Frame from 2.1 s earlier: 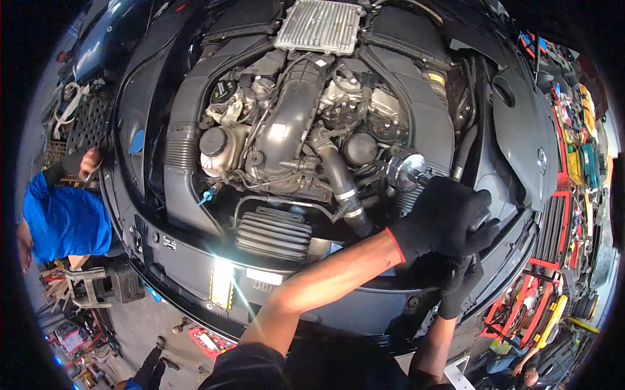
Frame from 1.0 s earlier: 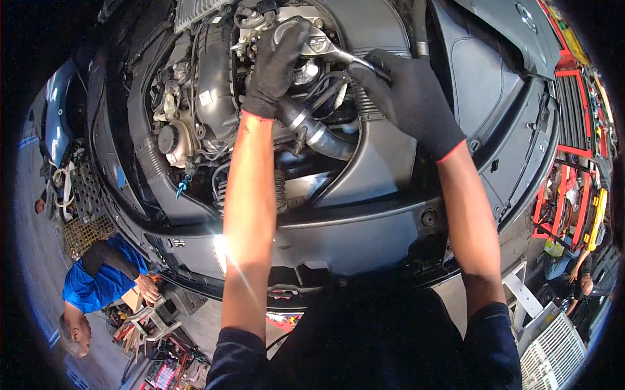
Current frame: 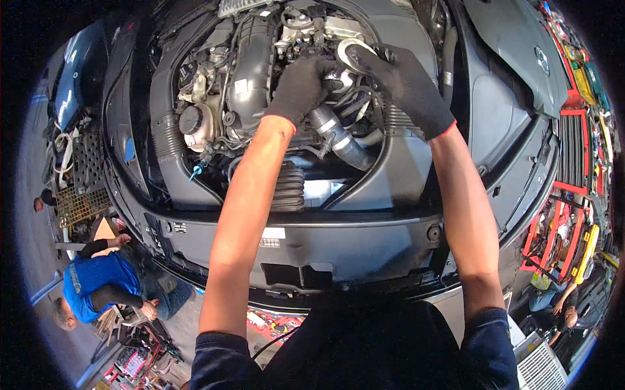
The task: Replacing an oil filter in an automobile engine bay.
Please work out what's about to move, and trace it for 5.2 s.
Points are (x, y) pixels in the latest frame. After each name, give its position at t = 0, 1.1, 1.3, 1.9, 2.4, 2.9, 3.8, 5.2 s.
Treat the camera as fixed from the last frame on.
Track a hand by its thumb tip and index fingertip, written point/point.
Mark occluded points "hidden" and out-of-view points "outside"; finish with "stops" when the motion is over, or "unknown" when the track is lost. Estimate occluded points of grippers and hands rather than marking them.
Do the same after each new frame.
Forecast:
chrome ratchet wrench: (363, 60) (383, 91) (377, 90) (392, 94) (394, 97) (394, 97) (392, 99) (375, 98)
metal oil filter cap wrench: (337, 81) (346, 82) (342, 82) (335, 82) (335, 83) (333, 82) (336, 83) (333, 100)
left hand: (329, 84)/(337, 66) (362, 45)/(361, 32) (356, 40)/(353, 28) (372, 76)/(380, 65) (368, 72)/(386, 69) (368, 72)/(384, 69) (364, 68)/(383, 65) (333, 82)/(336, 65)
right hand: (362, 59)/(350, 48) (403, 136)/(409, 144) (395, 128)/(403, 141) (395, 120)/(413, 141) (393, 118)/(413, 139) (391, 119)/(413, 141) (391, 119)/(410, 140) (389, 123)/(401, 135)

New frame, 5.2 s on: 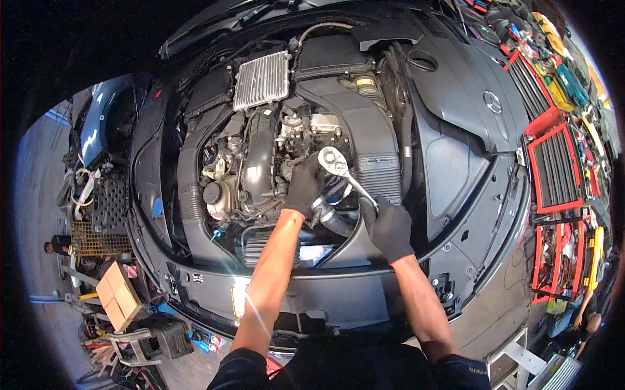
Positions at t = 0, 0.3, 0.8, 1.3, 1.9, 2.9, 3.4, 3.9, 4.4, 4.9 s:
chrome ratchet wrench: (351, 179) (353, 174) (371, 181) outside outside outside (301, 385) outside stops
metal oil filter cap wrench: (323, 182) (323, 180) (304, 176) (297, 342) outside hidden hidden (296, 387) (264, 389) (260, 389)
short socket extension bar: hidden hidden (324, 162) outside outside (353, 342) hidden hidden hidden hidden
left hand: (322, 168)/(324, 154) (322, 169)/(321, 158) (313, 187)/(308, 170) outside/(267, 389) (286, 381)/(290, 376) outside (308, 384)/(313, 383) (314, 379)/(316, 375) (294, 381)/(298, 380) (286, 385)/(286, 385)
right hand: (361, 198)/(373, 205) (362, 195)/(376, 201) (387, 210)/(389, 216) (275, 386)/(251, 377) (279, 382)/(275, 377) (355, 328)/(355, 326) (323, 364)/(321, 360) (304, 384)/(296, 379) (264, 386)/(261, 384) (265, 374)/(262, 379)

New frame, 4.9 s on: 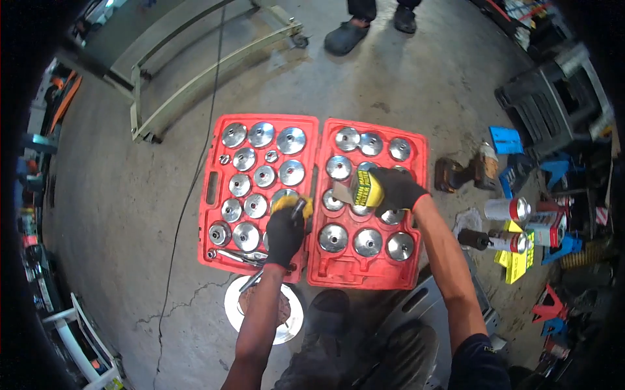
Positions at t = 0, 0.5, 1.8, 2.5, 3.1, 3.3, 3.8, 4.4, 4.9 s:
chrome ratchet wrench: (260, 274) (260, 274) (260, 274) (259, 273) (281, 302) (277, 311) stops
short socket extension bar: hidden hidden (257, 282) (263, 317) (258, 315) stops
yellow and green filter box: (367, 188) (451, 223) (459, 230) stops
yellow, blue and green cloth pad: (292, 206) (391, 286) (381, 292) (381, 292) (381, 292) (381, 292) (381, 292) (385, 274) (303, 296)
left hand: (306, 220)/(305, 216) (395, 288)/(390, 282) (262, 269)/(254, 257) (254, 298)/(249, 291) (240, 256)/(237, 246) (204, 248)/(189, 246) (222, 249)/(208, 243) (290, 272)/(284, 255) (307, 305)/(302, 287)
right hand: (378, 198)/(373, 167) (447, 225)/(466, 216) (312, 243)/(314, 227) (272, 258)/(274, 253) (271, 301)/(273, 297) (268, 275)/(263, 265) (284, 270)/(277, 262) (384, 273)/(402, 259) (388, 284)/(396, 268)

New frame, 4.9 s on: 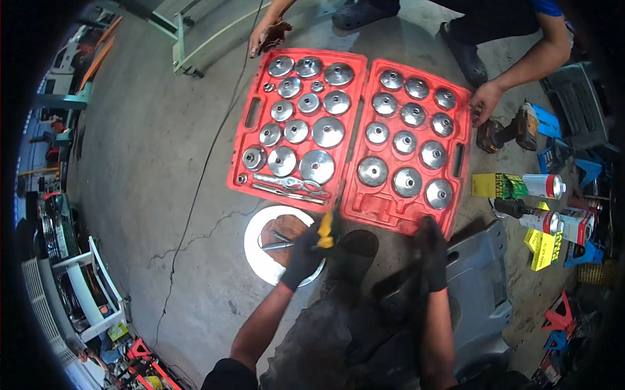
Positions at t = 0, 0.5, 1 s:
yellow, blue and green cloth pad: (327, 231) (286, 243) (286, 243)
left hand: (329, 244)/(327, 223) (257, 208)/(259, 206) (266, 193)/(266, 184)
right hand: (417, 234)/(426, 220) (443, 204)/(447, 212) (455, 191)/(457, 189)

